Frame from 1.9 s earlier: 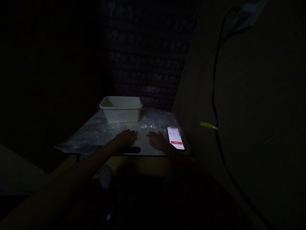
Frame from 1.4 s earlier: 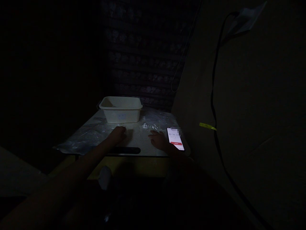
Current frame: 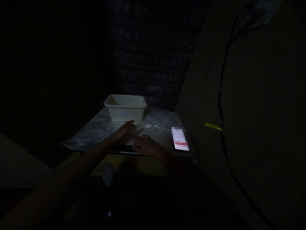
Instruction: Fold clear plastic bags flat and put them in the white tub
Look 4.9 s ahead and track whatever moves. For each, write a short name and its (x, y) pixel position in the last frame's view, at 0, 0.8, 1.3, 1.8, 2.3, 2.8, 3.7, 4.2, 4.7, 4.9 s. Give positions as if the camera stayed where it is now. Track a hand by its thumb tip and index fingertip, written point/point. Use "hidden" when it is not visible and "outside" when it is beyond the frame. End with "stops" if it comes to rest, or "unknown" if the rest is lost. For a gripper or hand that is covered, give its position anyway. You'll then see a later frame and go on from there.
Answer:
clear plastic bag: (141, 137) (140, 137) (141, 140) (145, 141) (141, 141) (141, 141) (146, 140) (153, 140) (154, 141) (150, 141)
left hand: (134, 126)/(134, 121) (133, 127)/(133, 121) (135, 126)/(135, 129) (145, 127)/(145, 129) (132, 145)/(134, 135) (137, 151)/(136, 140) (138, 148)/(137, 137) (148, 142)/(148, 137) (151, 140)/(148, 141) (144, 133)/(142, 133)
right hand: (133, 149)/(134, 147) (134, 148)/(132, 143) (146, 142)/(142, 139) (153, 141)/(148, 137) (145, 141)/(147, 140) (146, 138)/(146, 136) (155, 136)/(155, 133) (167, 131)/(168, 132) (161, 130)/(159, 128) (156, 131)/(152, 126)

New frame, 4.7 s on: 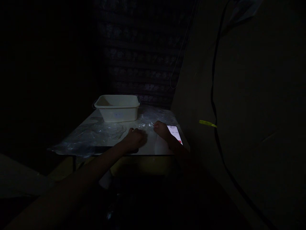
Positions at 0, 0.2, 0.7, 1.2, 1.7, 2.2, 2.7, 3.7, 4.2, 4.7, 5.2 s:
clear plastic bag: (149, 140) (145, 140) (147, 141) (147, 141) (143, 143) (141, 144) (140, 142) (144, 133) (143, 135) (146, 137) (145, 137)
left hand: (145, 140)/(142, 141) (138, 133)/(136, 133) (145, 139)/(146, 132) (148, 144)/(146, 136) (122, 165)/(132, 143) (121, 154)/(130, 149) (124, 151)/(130, 146) (134, 139)/(130, 139) (131, 140)/(130, 133) (142, 140)/(143, 132) (141, 142)/(139, 135)
right hand: (156, 129)/(153, 127) (150, 130)/(147, 125) (153, 132)/(149, 131) (149, 143)/(150, 135) (158, 145)/(153, 138) (153, 161)/(149, 145) (153, 146)/(149, 147) (158, 129)/(157, 131) unknown

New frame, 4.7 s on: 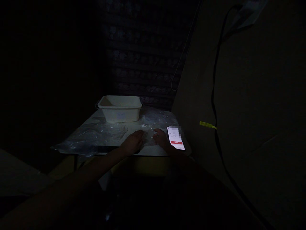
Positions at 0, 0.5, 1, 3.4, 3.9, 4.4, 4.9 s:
clear plastic bag: (148, 137) (146, 138) (143, 136) (138, 140) (141, 139) (139, 135) (141, 140)
left hand: (143, 140)/(145, 133) (143, 142)/(140, 135) (143, 140)/(143, 132) (133, 131)/(135, 134) (132, 134)/(132, 133) (131, 135)/(133, 132) (130, 134)/(132, 136)
right hand: (155, 137)/(152, 131) (155, 136)/(152, 132) (142, 133)/(140, 130) (148, 133)/(147, 133) (150, 134)/(149, 134) (150, 134)/(148, 132) (154, 134)/(151, 130)

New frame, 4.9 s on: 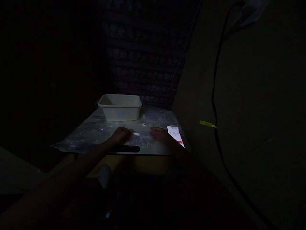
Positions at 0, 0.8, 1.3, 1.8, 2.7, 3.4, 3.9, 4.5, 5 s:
clear plastic bag: (141, 139) (142, 137) (143, 139) (146, 138) (138, 133) (143, 130) (143, 132) (144, 136) (142, 136)
left hand: (130, 133)/(131, 135) (141, 149)/(140, 136) (143, 148)/(139, 136) (140, 139)/(139, 139) (138, 128)/(138, 127) (140, 130)/(138, 130) (137, 131)/(139, 129) (141, 144)/(140, 130) (146, 154)/(143, 135)
right hand: (154, 133)/(151, 129) (135, 143)/(136, 135) (145, 141)/(146, 134) (152, 134)/(151, 132) (145, 126)/(143, 129) (148, 129)/(150, 130) (148, 131)/(148, 129) (150, 131)/(147, 126) (139, 143)/(140, 134)

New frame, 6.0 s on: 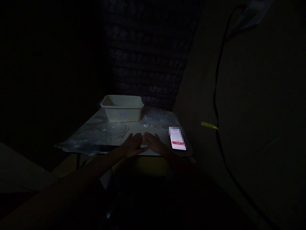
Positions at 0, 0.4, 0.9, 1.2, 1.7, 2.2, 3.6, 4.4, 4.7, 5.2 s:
clear plastic bag: (144, 138) (143, 136) (141, 132) (141, 126) (144, 129) (139, 127) (130, 109) hidden hidden hidden
clear plastic bag: hidden hidden hidden hidden hidden hidden (157, 119) (154, 116) (154, 129) (147, 133)
left hand: (146, 149)/(144, 138) (138, 134)/(140, 135) (139, 129)/(139, 131) (137, 128)/(136, 129) (122, 115)/(121, 104) (120, 123)/(121, 122) (122, 118)/(121, 109) (130, 120)/(128, 108) (146, 123)/(144, 114) (140, 124)/(140, 126)
right hand: (144, 140)/(141, 136) (149, 135)/(148, 136) (144, 127)/(143, 126) (143, 128)/(145, 128) (148, 129)/(150, 132) (143, 126)/(143, 127) (163, 123)/(161, 123) (160, 108)/(158, 109) (155, 114)/(152, 116) (155, 121)/(156, 123)

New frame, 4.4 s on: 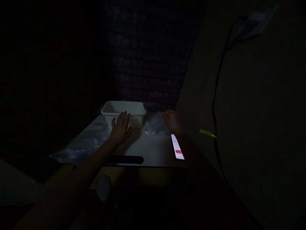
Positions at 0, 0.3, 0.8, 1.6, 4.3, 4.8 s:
clear plastic bag: (156, 123) (156, 138) (149, 142) (156, 145) (150, 149) (147, 148)
left hand: (131, 127)/(130, 114) (149, 131)/(146, 121) (141, 132)/(141, 134) (147, 138)/(147, 134) (144, 175)/(153, 159) (151, 175)/(156, 157)
right hand: (162, 115)/(160, 115) (158, 122)/(155, 124) (158, 129)/(158, 131) (159, 127)/(160, 131) (165, 137)/(161, 131) (154, 151)/(154, 142)

